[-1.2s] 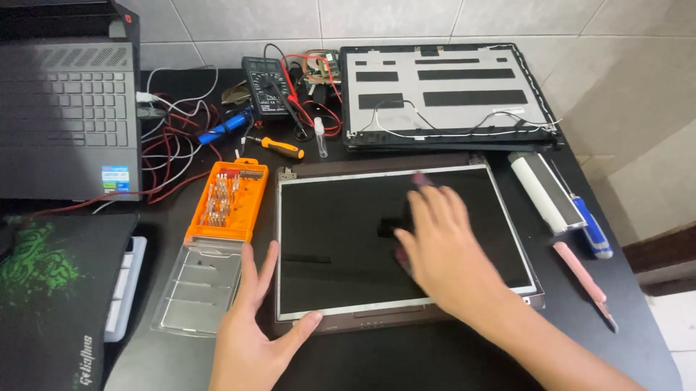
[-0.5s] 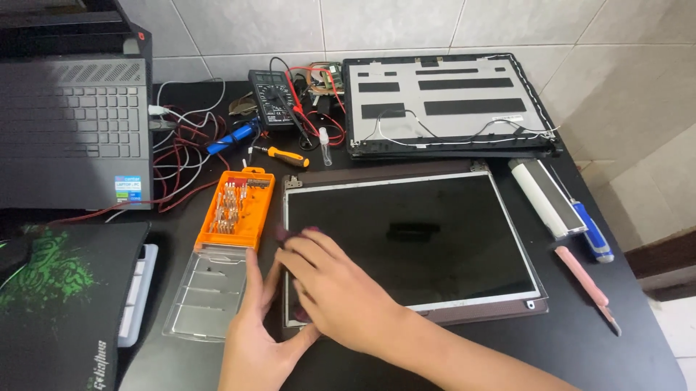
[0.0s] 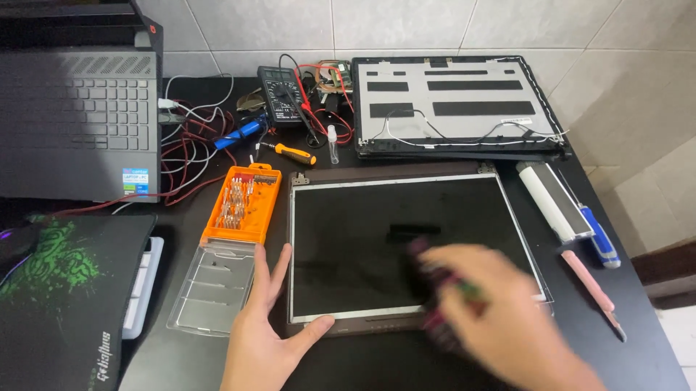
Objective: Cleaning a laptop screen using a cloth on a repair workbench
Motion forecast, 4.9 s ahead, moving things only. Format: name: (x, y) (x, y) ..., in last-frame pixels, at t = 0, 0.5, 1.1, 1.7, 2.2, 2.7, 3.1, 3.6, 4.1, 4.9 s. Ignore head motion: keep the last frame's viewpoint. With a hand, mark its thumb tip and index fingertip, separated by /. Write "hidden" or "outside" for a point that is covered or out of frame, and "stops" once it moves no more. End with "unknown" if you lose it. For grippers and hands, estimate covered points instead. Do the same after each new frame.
dark purple patterned cloth: (442, 293) (428, 236) (310, 280) (468, 259) (412, 215) (324, 239) (323, 300) (439, 322) (472, 239) (339, 214)
left hand: (329, 315)/(268, 241) (328, 315)/(277, 243) (328, 316)/(232, 242) (328, 311)/(249, 240) (328, 313)/(251, 240) (327, 317)/(245, 243) (327, 312)/(241, 240) (328, 311)/(250, 240) (328, 313)/(257, 238) (327, 316)/(252, 241)
right hand: (452, 290)/(426, 259) (424, 228)/(427, 197) (321, 283)/(293, 254) (478, 244)/(472, 216) (411, 192)/(404, 169) (319, 223)/(307, 199) (319, 282)/(293, 265) (441, 307)/(417, 282) (482, 214)/(476, 185) (338, 214)/(325, 187)

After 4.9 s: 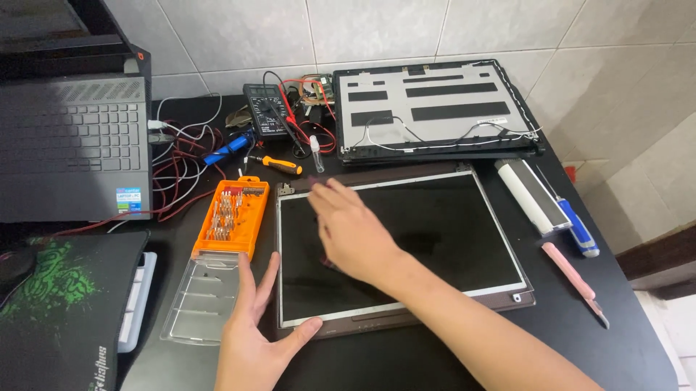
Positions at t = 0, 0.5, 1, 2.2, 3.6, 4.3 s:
dark purple patterned cloth: (324, 219) (321, 310) (468, 242) (477, 243) (337, 319) (397, 234)
left hand: (316, 318)/(241, 250) (314, 326)/(231, 254) (318, 317)/(271, 253) (318, 317)/(261, 250) (325, 330)/(231, 255) (322, 325)/(263, 249)
right hand: (323, 220)/(310, 195) (320, 291)/(280, 283) (462, 205)/(461, 178) (487, 202)/(473, 180) (340, 331)/(320, 335) (349, 213)/(344, 214)

